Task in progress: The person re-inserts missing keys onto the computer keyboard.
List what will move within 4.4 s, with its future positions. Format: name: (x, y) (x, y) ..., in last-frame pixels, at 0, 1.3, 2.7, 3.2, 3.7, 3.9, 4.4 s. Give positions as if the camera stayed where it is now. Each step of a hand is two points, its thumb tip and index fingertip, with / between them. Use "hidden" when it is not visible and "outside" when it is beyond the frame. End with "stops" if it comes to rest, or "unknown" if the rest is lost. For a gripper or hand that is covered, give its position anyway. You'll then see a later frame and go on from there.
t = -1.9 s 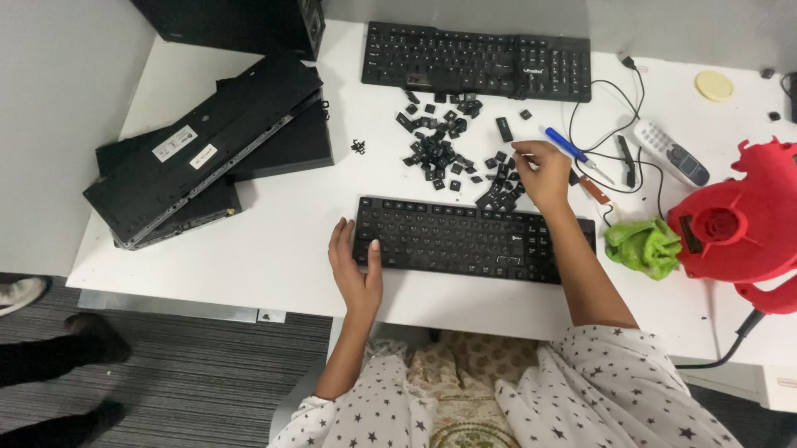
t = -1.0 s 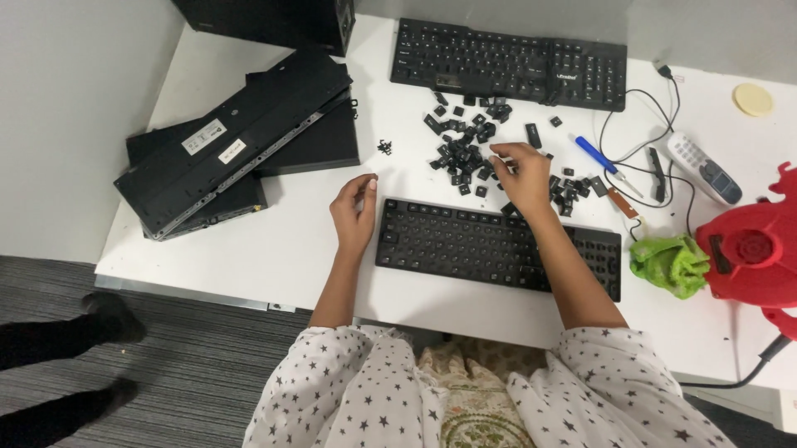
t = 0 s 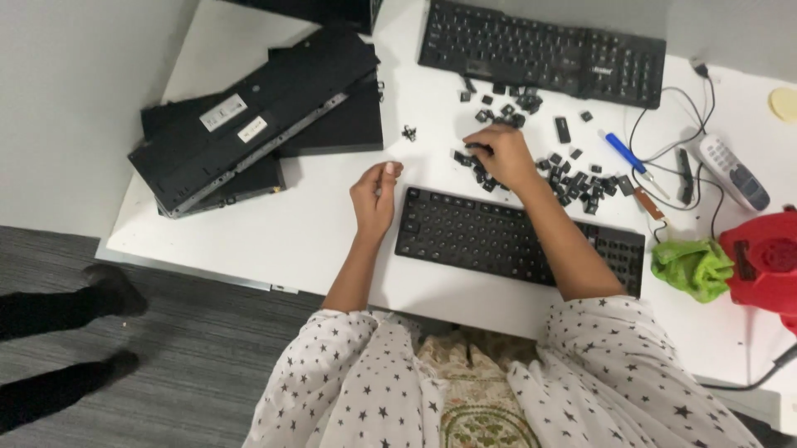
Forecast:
wide black keycap: (474, 147) (462, 162) (416, 210) (415, 209) (415, 211) (415, 221) (411, 227)
left hand: (389, 165)/(396, 165) (385, 164)/(396, 166) (397, 174)/(401, 177) (408, 204)/(413, 179) (421, 265)/(410, 176) stops
right hand: (473, 152)/(467, 140) (454, 167)/(452, 158) (418, 207)/(415, 200) (418, 209)/(417, 197) (422, 208)/(414, 203) (429, 211)/(415, 204) (430, 204)/(423, 197)

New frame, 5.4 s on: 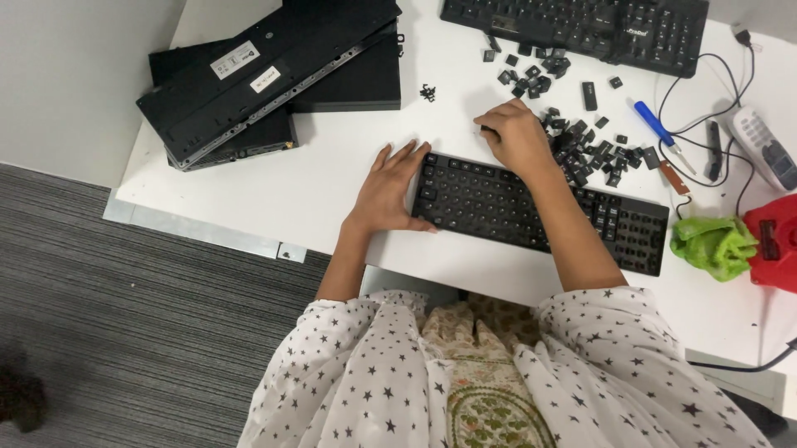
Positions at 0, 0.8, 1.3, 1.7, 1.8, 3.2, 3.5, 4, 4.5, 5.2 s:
small square black keycap: (482, 127) (436, 177) (443, 178) (455, 176) (457, 174) (448, 180) (456, 168) (479, 146) (483, 157) (483, 157)
left hand: (434, 235)/(425, 146) (433, 236)/(426, 147) (432, 237)/(424, 147) (432, 237)/(424, 148) (433, 237)/(425, 147) (432, 238)/(422, 149) (430, 237)/(423, 149) (431, 241)/(424, 148) (434, 180)/(427, 141) (455, 137)/(477, 128)
right hand: (485, 134)/(478, 123) (436, 180)/(444, 170) (445, 182)/(444, 170) (455, 178)/(458, 167) (458, 176)/(461, 166) (448, 183)/(449, 174) (457, 172)/(459, 163) (485, 152)/(488, 141) (604, 161)/(611, 150) (532, 171)/(535, 160)

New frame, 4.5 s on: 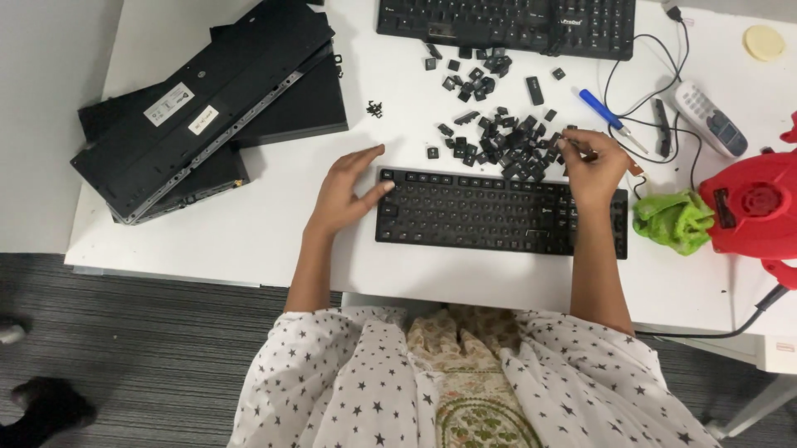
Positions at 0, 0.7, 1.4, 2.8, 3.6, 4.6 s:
medium black keycap: (445, 129) (445, 129) (448, 139) (397, 205) stops
left hand: (393, 186)/(381, 148) (410, 139)/(430, 128) (409, 136)/(426, 123) (418, 176)/(417, 170) stops
right hand: (560, 143)/(565, 132) (490, 163)/(491, 153) (450, 148)/(444, 132) (405, 208)/(403, 200) stops

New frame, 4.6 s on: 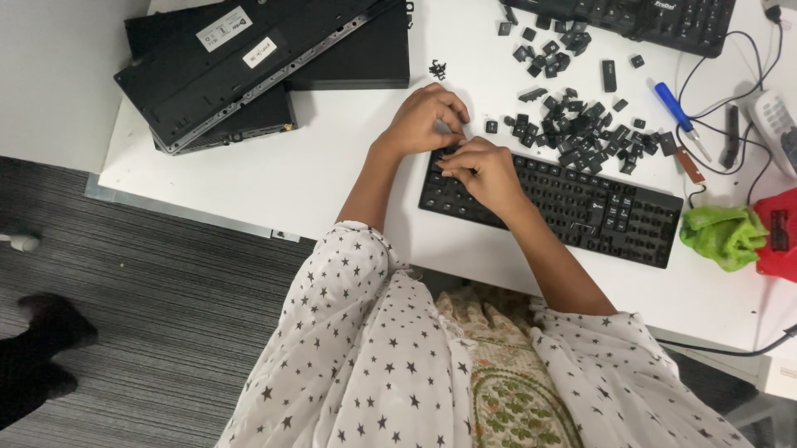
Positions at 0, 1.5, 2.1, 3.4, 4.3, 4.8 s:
right hand: (447, 172)/(440, 163) (439, 176)/(433, 166) (445, 167)/(443, 155) (458, 183)/(440, 170) (476, 173)/(476, 163) (554, 142)/(558, 132)

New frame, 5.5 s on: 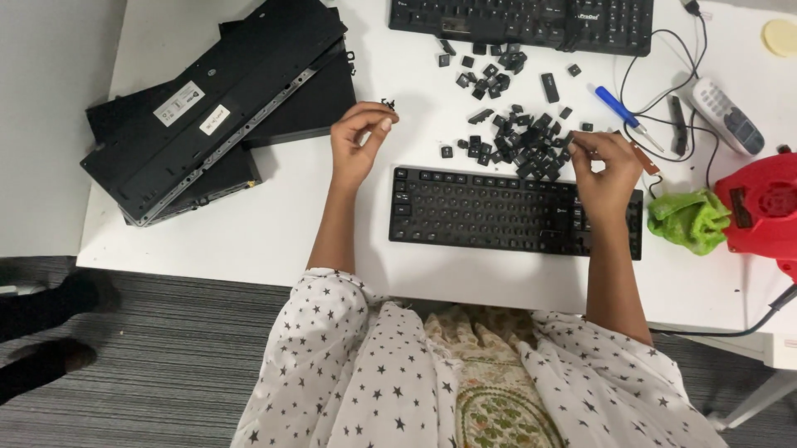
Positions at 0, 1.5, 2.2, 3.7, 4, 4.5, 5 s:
left hand: (389, 119)/(395, 118) (355, 104)/(370, 133) (344, 105)/(359, 139) (352, 103)/(352, 95) (351, 104)/(352, 95) (350, 103)/(350, 96) (362, 103)/(361, 95)
right hand: (572, 146)/(576, 134) (640, 166)/(647, 147) (616, 168)/(621, 156) (569, 144)/(572, 132) (557, 148)/(560, 134) (548, 130)/(551, 117) (528, 89)/(531, 74)

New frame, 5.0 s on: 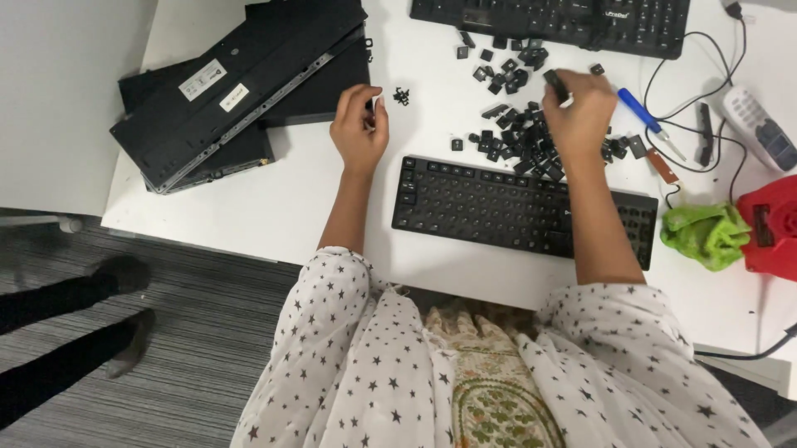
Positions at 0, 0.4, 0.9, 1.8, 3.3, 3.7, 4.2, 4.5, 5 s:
long black keycap: (555, 86) (412, 208) (412, 206) (473, 194) (568, 220) (639, 219) (567, 229) (549, 226) (575, 217)
left hand: (378, 100)/(377, 91) (412, 132)/(407, 136) (426, 162)/(420, 152) (427, 160)/(423, 152) (401, 131)/(394, 138) (399, 124)/(392, 134) (398, 123)/(391, 134) stops
right hand: (548, 91)/(552, 75) (415, 218)/(413, 207) (413, 214)/(409, 206) (469, 197)/(471, 188) (563, 225)/(570, 214) (631, 221)/(642, 211) (561, 238)/(565, 228) (547, 235)/(545, 230) (585, 211)/(579, 210)

